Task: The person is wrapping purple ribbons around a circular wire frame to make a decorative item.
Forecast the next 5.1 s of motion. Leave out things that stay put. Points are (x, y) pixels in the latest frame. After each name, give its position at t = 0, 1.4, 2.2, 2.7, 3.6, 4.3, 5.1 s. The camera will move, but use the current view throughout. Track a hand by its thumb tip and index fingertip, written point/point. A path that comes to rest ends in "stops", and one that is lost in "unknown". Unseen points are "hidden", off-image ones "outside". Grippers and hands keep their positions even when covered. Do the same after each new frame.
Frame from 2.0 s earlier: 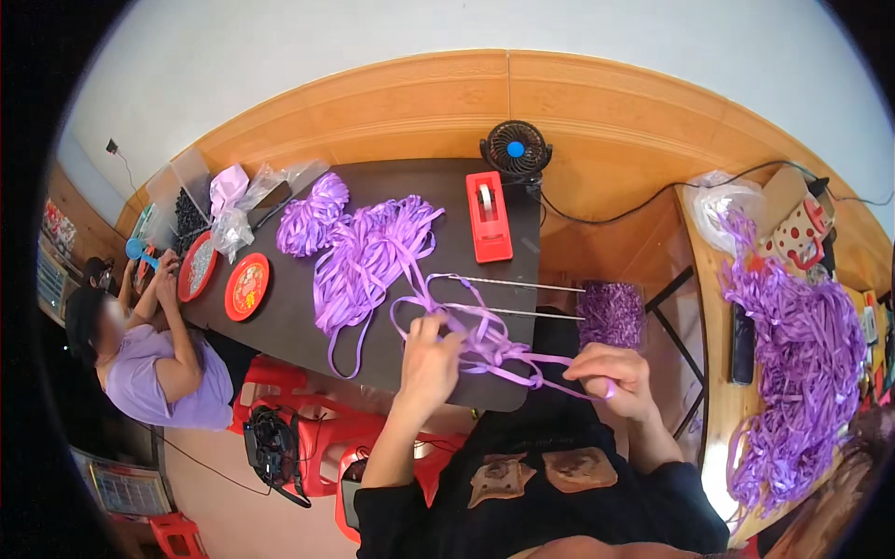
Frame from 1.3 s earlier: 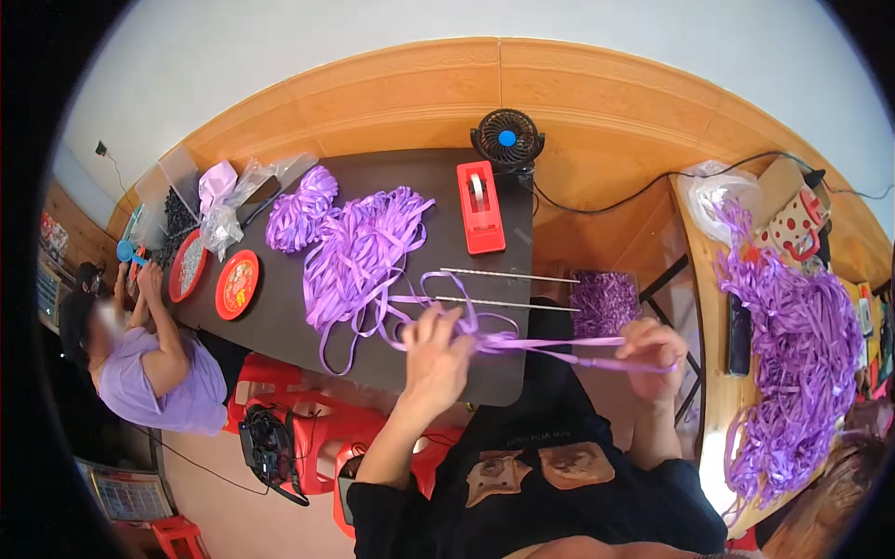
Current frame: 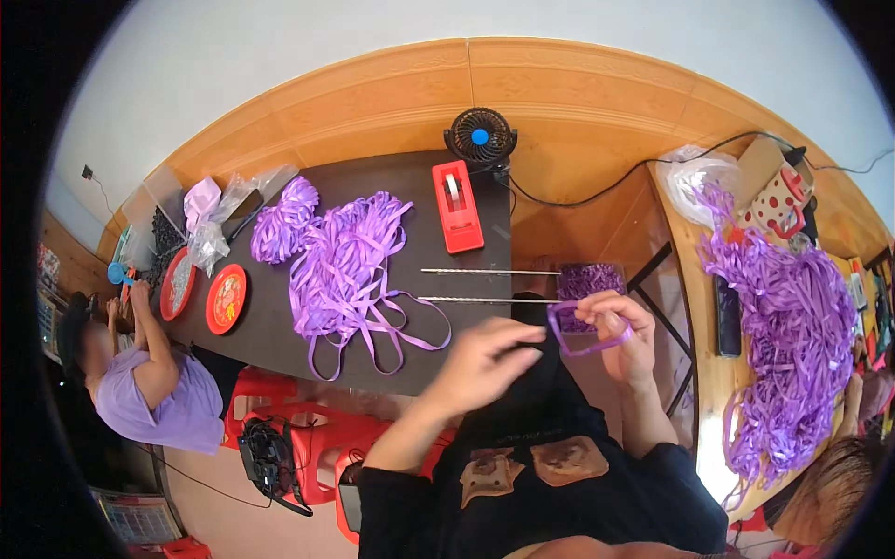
purple ribbon loop: (585, 328) (573, 367) (554, 299) (534, 296) (529, 349) (526, 355) (527, 343)
left hand: (524, 352)/(529, 327) (567, 378)/(576, 371) (549, 314)/(557, 309) (530, 306)/(533, 298) (527, 429)/(531, 426) (519, 408)/(520, 407) (524, 389)/(524, 391)
right hand: (614, 317)/(598, 311) (582, 341)/(579, 333) (561, 261)/(561, 255) (532, 266)/(529, 261) (531, 379)/(531, 386) (515, 439)/(525, 442) (551, 379)/(551, 366)

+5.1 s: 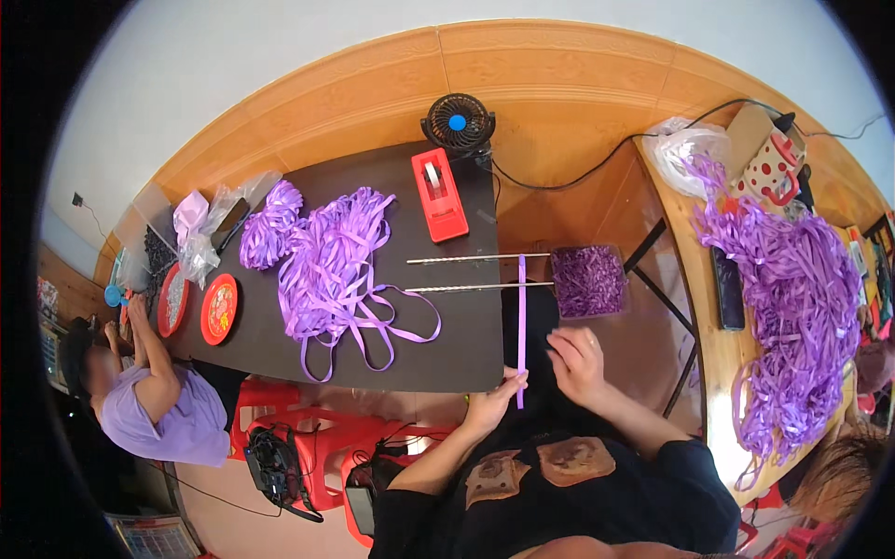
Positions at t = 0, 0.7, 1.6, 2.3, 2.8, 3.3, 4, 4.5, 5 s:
purple ribbon loop: (522, 330) (527, 331) (524, 239) (529, 276) (529, 306) (526, 307) (526, 307) (525, 255) (526, 275)
left hand: (522, 377)/(523, 380) (524, 386)/(528, 382) (536, 297)/(534, 282) (530, 268)/(536, 265) (534, 345)/(541, 343) (527, 366)/(539, 371) (529, 373)/(537, 369) (528, 297)/(531, 288) (526, 271)/(522, 257)
right hand: (549, 365)/(547, 351) (530, 347)/(527, 333) (518, 222)/(518, 233) (533, 273)/(529, 277) (552, 320)/(550, 323) (527, 337)/(527, 341) (539, 362)/(530, 342) (519, 230)/(525, 233) (524, 268)/(519, 274)

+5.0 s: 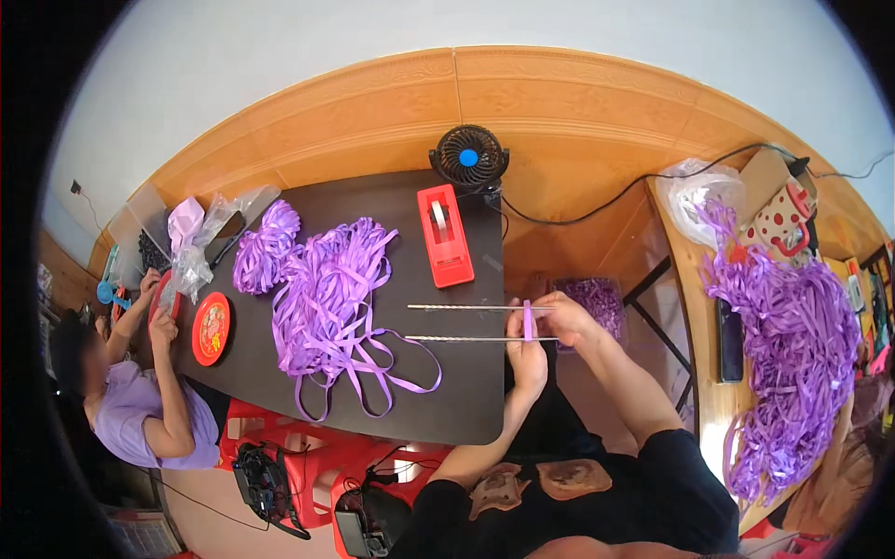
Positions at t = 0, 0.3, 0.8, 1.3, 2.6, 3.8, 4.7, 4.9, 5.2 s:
left hand: (529, 318)/(526, 302) (526, 340)/(535, 335) (526, 358)/(529, 345) (509, 340)/(530, 339) (496, 329)/(544, 332) (498, 332)/(538, 338) (491, 336)/(540, 337) stops
right hand: (526, 311)/(521, 317) (540, 337)/(533, 329) (521, 344)/(513, 344) (524, 342)/(516, 351) (455, 239)/(459, 249) (466, 272)/(474, 277) (537, 319)/(543, 323) (536, 322)/(543, 325) (533, 327)/(541, 328)

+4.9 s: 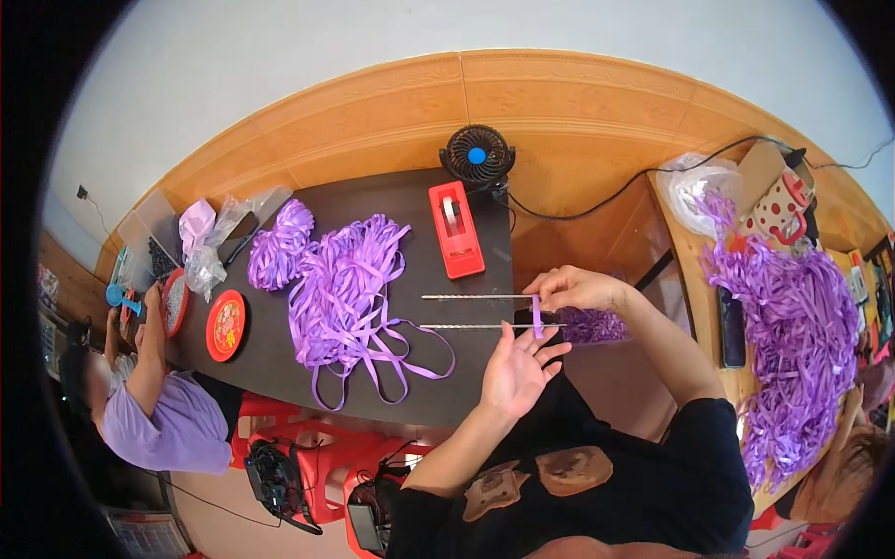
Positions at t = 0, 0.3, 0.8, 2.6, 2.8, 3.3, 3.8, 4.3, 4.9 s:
right hand: (544, 310)/(551, 313) (541, 316)/(549, 317) (540, 317)/(548, 318) (560, 304)/(551, 306) (554, 310)/(542, 311) (543, 318)/(538, 319) (529, 322)/(519, 320) (530, 317)/(520, 307) (538, 308)/(538, 281)

